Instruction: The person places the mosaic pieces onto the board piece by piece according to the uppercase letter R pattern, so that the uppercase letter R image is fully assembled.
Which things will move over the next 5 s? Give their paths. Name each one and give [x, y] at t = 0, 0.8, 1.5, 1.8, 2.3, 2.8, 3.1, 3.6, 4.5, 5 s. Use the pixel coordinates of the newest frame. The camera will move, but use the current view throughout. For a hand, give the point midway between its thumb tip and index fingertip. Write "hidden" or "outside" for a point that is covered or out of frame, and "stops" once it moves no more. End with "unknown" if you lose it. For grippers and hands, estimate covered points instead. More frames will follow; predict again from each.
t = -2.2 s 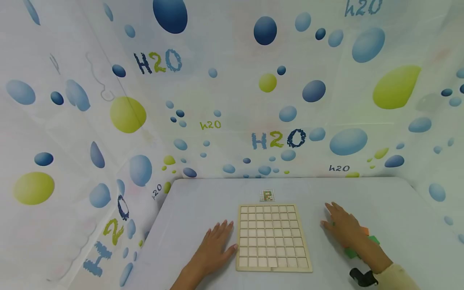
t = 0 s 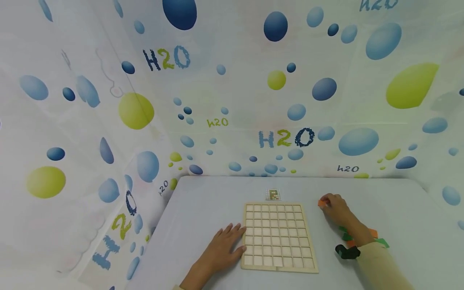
orange square tile: [322, 204] [283, 206] [265, 216] stops
green square tile: hidden [351, 217] [351, 217] [351, 217] [351, 217] [349, 217] [345, 211] [336, 208] [302, 207] [280, 212]
right hand: [316, 204] [275, 206] [260, 217] [259, 217] [291, 214] [345, 215] [339, 211] [329, 208] [293, 208] [271, 213]

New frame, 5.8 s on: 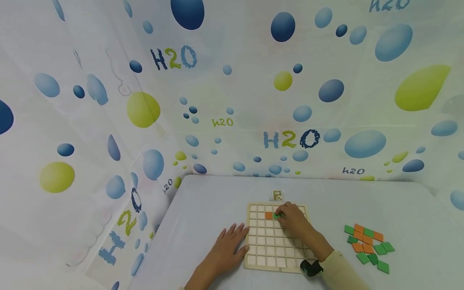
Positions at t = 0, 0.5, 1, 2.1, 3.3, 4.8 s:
orange square tile: [359, 228] [359, 228] [359, 226] [336, 217] [292, 215] [286, 216]
right hand: [271, 218] [289, 221] [352, 223] [329, 217] [284, 215] unknown

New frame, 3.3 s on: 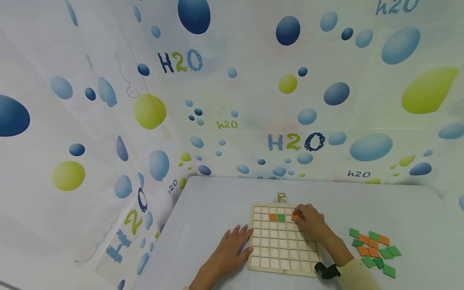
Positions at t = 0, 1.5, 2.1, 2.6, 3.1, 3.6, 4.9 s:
green quarter-circle tile: [357, 243] hidden [343, 232] [342, 229] [333, 231] [319, 223] [297, 220]
green square tile: [354, 233] [354, 233] [336, 225] [333, 223] [328, 221] hidden [329, 220]

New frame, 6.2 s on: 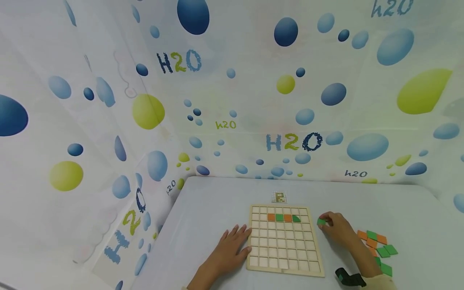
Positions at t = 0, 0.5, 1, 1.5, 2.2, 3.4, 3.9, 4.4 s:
green square tile: [321, 222] [315, 226] [281, 222] [270, 226] stops
right hand: [314, 222] [307, 226] [275, 223] [264, 228] [265, 228] unknown

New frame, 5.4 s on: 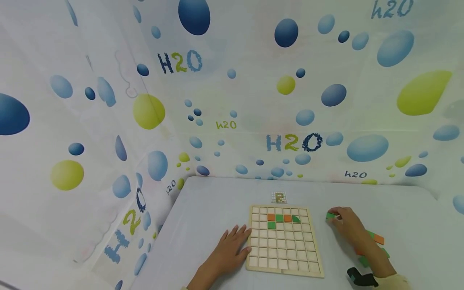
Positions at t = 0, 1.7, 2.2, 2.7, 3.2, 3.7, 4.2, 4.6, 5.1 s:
green square tile: [331, 216] [297, 227] stops
orange square tile: hidden hidden hidden [356, 231] [330, 227] [323, 232] [303, 227] [284, 228] [272, 233]
right hand: [324, 217] [321, 226] [347, 233] [347, 232] [323, 227] [317, 230] [296, 227] [275, 229] [264, 236]

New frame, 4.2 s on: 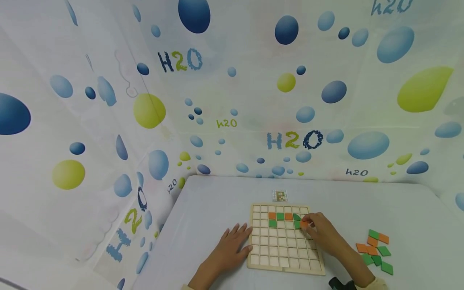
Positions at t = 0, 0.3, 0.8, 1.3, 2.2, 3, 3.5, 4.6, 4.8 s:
orange square tile: [304, 225] [285, 226] [273, 232] stops
green square tile: [374, 234] [374, 234] [374, 234] [374, 234] hidden hidden [341, 226] [317, 228] [306, 226]
right hand: [297, 225] [277, 227] [265, 234] [266, 234] [360, 228] [339, 221] [333, 225] [308, 229] [297, 228]

